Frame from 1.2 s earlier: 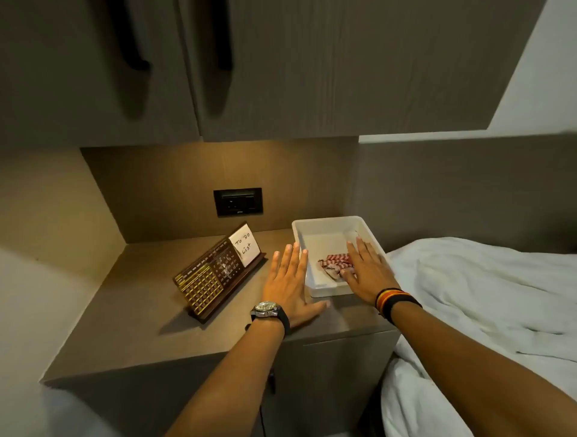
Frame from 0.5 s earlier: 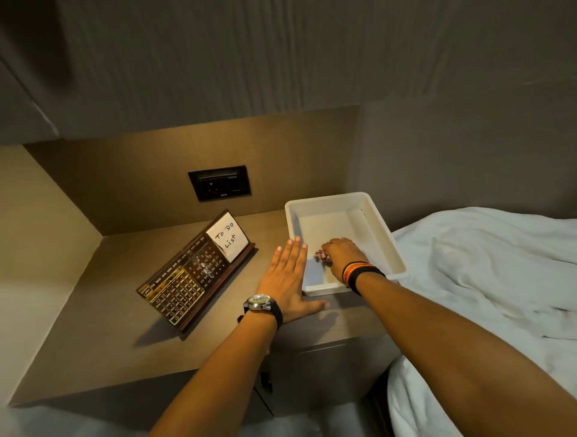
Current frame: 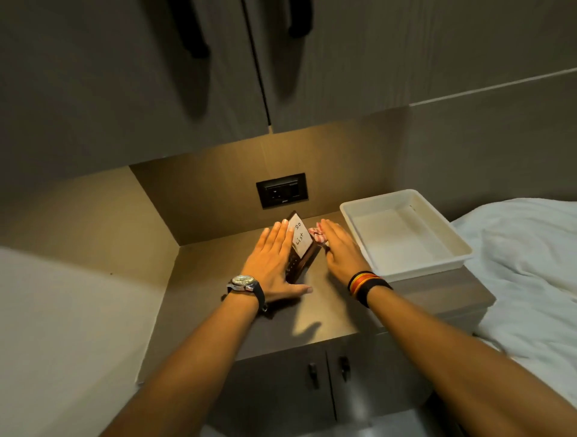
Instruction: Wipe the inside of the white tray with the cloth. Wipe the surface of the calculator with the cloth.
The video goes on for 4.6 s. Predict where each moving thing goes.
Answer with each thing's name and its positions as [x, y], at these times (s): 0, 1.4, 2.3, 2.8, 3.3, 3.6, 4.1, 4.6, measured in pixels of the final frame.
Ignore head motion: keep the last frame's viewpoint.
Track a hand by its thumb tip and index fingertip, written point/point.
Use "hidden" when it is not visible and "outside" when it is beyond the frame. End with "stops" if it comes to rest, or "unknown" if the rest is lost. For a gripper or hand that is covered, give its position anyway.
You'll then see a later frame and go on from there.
red and white checked cloth: [318, 236] [282, 262] [287, 249] [285, 261] [284, 255] [283, 255] [283, 247] [281, 258]
brown calculator-like stand with to-do note: [296, 252] [277, 259] [283, 261] [284, 260] [282, 260] [281, 258] stops
left hand: [315, 287]/[290, 226] [271, 305]/[268, 234] [278, 302]/[270, 234] [275, 303]/[272, 230] [277, 308]/[275, 232] [278, 305]/[274, 230] [282, 304]/[277, 230] [282, 300]/[273, 228]
right hand: [328, 246]/[324, 219] [285, 277]/[282, 249] [294, 264]/[286, 236] [288, 278]/[286, 246] [286, 271]/[288, 242] [289, 271]/[287, 243] [289, 264]/[286, 237] [290, 273]/[282, 246]

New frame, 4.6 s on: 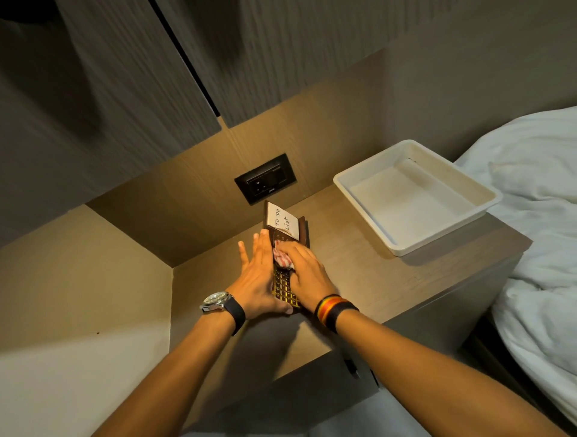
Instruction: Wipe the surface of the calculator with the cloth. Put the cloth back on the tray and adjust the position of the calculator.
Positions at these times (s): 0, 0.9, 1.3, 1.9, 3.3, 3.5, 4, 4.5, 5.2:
red and white checked cloth: [283, 258] [287, 253] [284, 241] [278, 247] [394, 204] [395, 206] [409, 202] stops
brown calculator-like stand with to-do note: [286, 258] [287, 256] [285, 257] [283, 255] [287, 251] [287, 251] [287, 251] [285, 249] [292, 248]
left hand: [297, 307]/[264, 229] [298, 305]/[266, 228] [298, 304]/[266, 229] [298, 304]/[266, 227] [434, 260]/[373, 203] [434, 261]/[375, 204] [379, 247]/[316, 234] [315, 261]/[269, 290] [241, 257]/[235, 256]
right hand: [297, 272]/[281, 245] [301, 266]/[286, 240] [296, 259]/[282, 237] [291, 256]/[275, 231] [403, 214]/[395, 197] [389, 220]/[392, 192] [308, 208]/[305, 181] [280, 203]/[277, 196] [329, 217]/[322, 215]

